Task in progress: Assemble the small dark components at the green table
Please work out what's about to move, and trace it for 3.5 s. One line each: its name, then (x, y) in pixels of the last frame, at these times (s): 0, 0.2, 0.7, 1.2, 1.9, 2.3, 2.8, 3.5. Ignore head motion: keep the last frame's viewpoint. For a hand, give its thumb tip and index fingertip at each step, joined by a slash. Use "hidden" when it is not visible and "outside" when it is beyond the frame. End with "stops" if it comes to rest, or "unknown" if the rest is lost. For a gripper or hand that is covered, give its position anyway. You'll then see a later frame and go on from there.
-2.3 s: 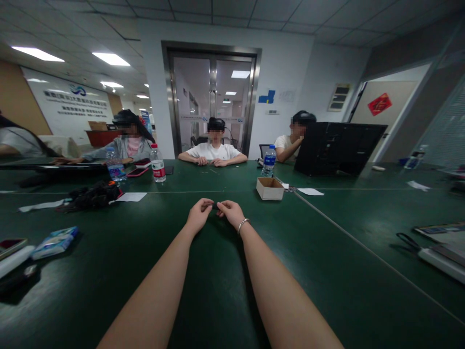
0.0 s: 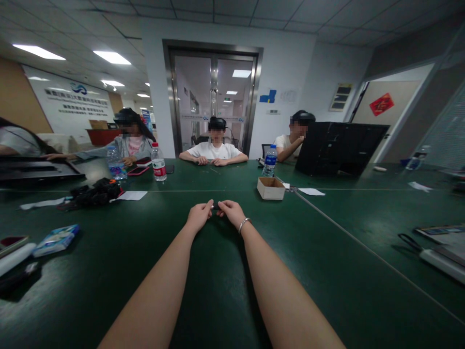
right hand: (218, 203)/(218, 207) (218, 203)/(217, 207) (218, 203)/(217, 206) (218, 203)/(218, 206) (219, 203)/(218, 205) (219, 203)/(218, 205) (219, 203)/(218, 205) (214, 211)/(215, 210)

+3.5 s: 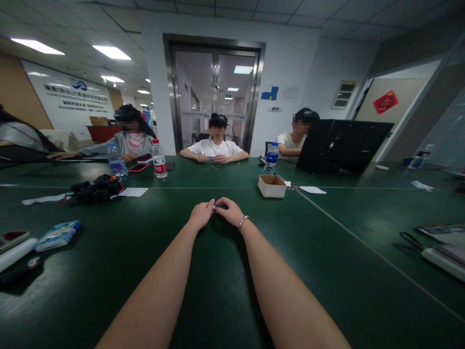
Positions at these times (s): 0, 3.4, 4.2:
small black mount with metal screw: (217, 207) hidden (313, 235)
small black mount with metal screw: (23, 270) hidden (207, 205)
left hand: (214, 199)/(214, 213) (206, 212)/(207, 210) (202, 196)/(202, 194)

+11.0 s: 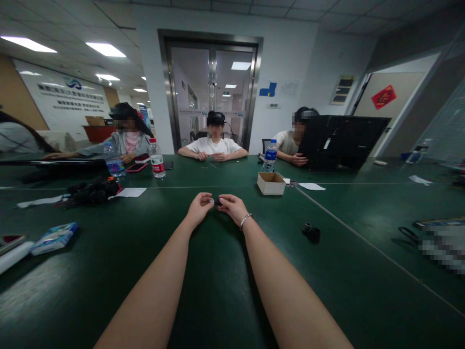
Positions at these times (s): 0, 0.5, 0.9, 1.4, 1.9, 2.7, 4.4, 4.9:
small black mount with metal screw: (312, 232) (312, 232) (312, 232) (312, 232) (312, 232) (312, 232) (292, 225) (238, 209)
left hand: (215, 202)/(212, 198) (214, 196)/(213, 208) stops
right hand: (219, 200)/(220, 197) (218, 200)/(219, 197) (218, 200)/(219, 197) (219, 200)/(220, 197) (219, 200)/(220, 197) (219, 200)/(220, 198) (296, 227)/(287, 220) (240, 212)/(234, 207)

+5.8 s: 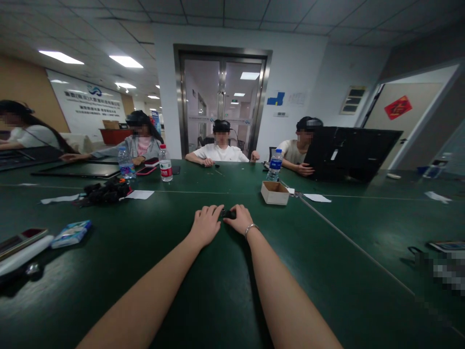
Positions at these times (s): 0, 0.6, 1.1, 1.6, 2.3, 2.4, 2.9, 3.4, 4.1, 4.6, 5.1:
left hand: (219, 222)/(224, 207) (220, 208)/(222, 206) (219, 209)/(220, 208) (217, 206)/(218, 207) (217, 204)/(217, 204) (217, 206)/(217, 208) stops
right hand: (225, 220)/(231, 212) (218, 218)/(221, 214) stops

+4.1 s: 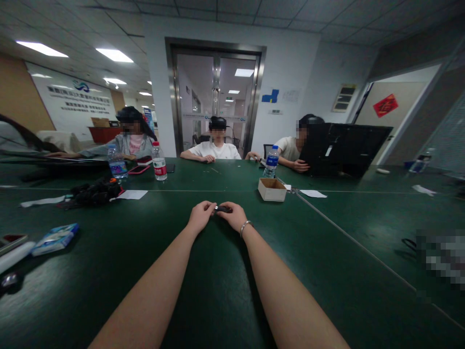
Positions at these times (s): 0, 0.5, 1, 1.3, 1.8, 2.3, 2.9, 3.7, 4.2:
left hand: (216, 205)/(215, 207) (216, 207)/(216, 204) (216, 206)/(217, 205) (216, 209)/(217, 204) (215, 202)/(214, 210) (214, 203)/(212, 215) stops

